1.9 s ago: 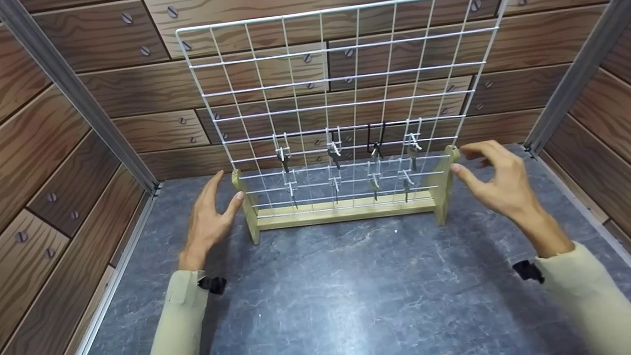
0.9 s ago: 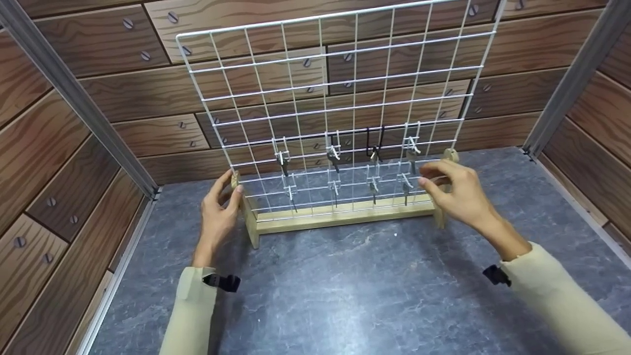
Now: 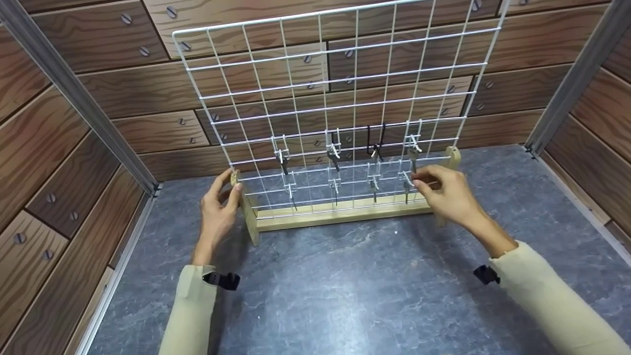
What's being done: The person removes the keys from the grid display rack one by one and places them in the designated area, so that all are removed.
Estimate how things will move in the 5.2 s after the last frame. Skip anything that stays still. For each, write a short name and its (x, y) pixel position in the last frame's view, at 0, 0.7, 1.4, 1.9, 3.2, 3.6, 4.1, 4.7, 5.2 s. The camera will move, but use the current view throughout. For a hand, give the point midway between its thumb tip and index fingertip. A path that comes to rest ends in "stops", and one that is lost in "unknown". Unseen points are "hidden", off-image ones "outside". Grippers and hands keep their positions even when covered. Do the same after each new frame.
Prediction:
silver key with ring: (407, 189) (410, 189) (413, 194) (410, 200) (369, 220) (354, 223) (338, 235) (323, 253) (319, 261)
right hand: (419, 184) (420, 187) (424, 188) (422, 195) (380, 213) (364, 217) (349, 227) (333, 244) (330, 252)

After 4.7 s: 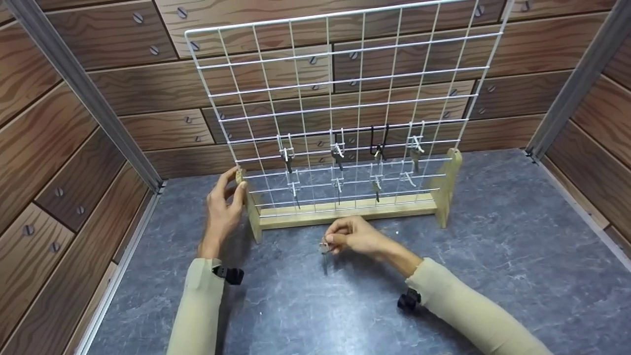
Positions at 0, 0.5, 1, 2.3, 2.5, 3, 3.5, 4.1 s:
silver key with ring: (324, 251) (321, 259) (318, 262) stops
right hand: (335, 243) (331, 250) (330, 254) (331, 257) (332, 257) (334, 258) (329, 254) (340, 240)

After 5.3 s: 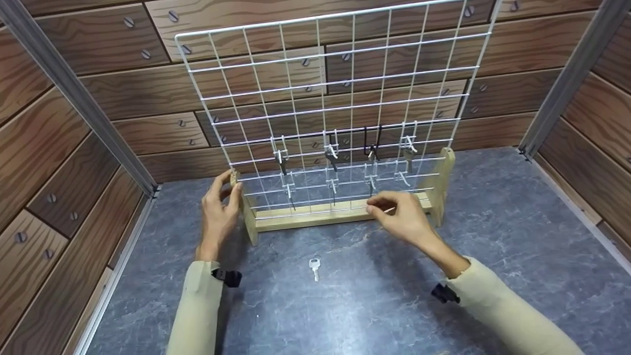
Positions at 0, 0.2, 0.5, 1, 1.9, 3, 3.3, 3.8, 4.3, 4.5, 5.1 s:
silver key with ring: (371, 190) (371, 190) (371, 190) (371, 190) (372, 191) (373, 197) (372, 198) (369, 205) (353, 218) (347, 223) (336, 236)
right hand: (375, 211) (379, 206) (383, 198) (384, 192) (382, 188) (384, 191) (384, 192) (382, 198) (365, 212) (359, 217) (346, 231)

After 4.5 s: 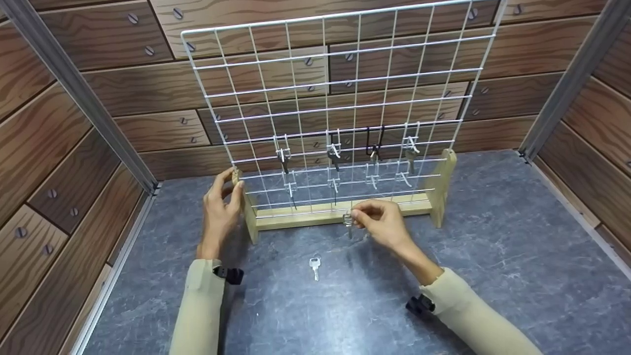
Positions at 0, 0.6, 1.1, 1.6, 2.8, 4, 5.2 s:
silver key with ring: (348, 223) (336, 236) (330, 250) (327, 259) (325, 265) stops
right hand: (360, 217) (347, 231) (341, 243) (338, 252) (336, 256) (337, 241) (346, 199)

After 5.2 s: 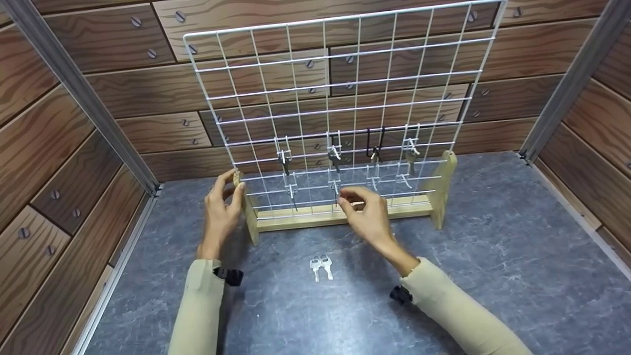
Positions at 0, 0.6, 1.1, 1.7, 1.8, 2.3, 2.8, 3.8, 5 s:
silver key with ring: (336, 196) (336, 196) (336, 196) (337, 196) (338, 197) (336, 198) (336, 201) (337, 213) (334, 235)
right hand: (347, 201) (348, 192) (346, 191) (348, 194) (349, 194) (349, 196) (350, 197) (350, 207) (346, 228)

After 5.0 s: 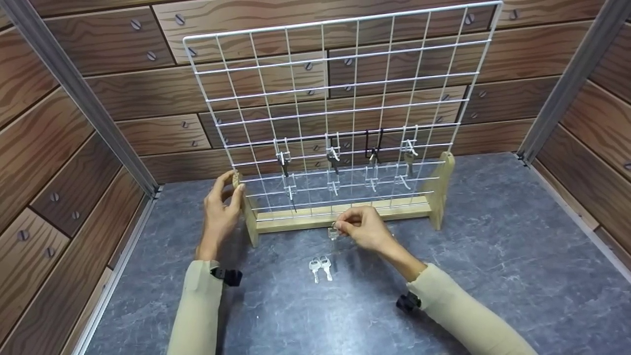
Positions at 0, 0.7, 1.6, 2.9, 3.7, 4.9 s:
silver key with ring: (333, 237) (334, 254) (337, 264) stops
right hand: (345, 230) (345, 245) (348, 256) (345, 254) (340, 239) (319, 217)

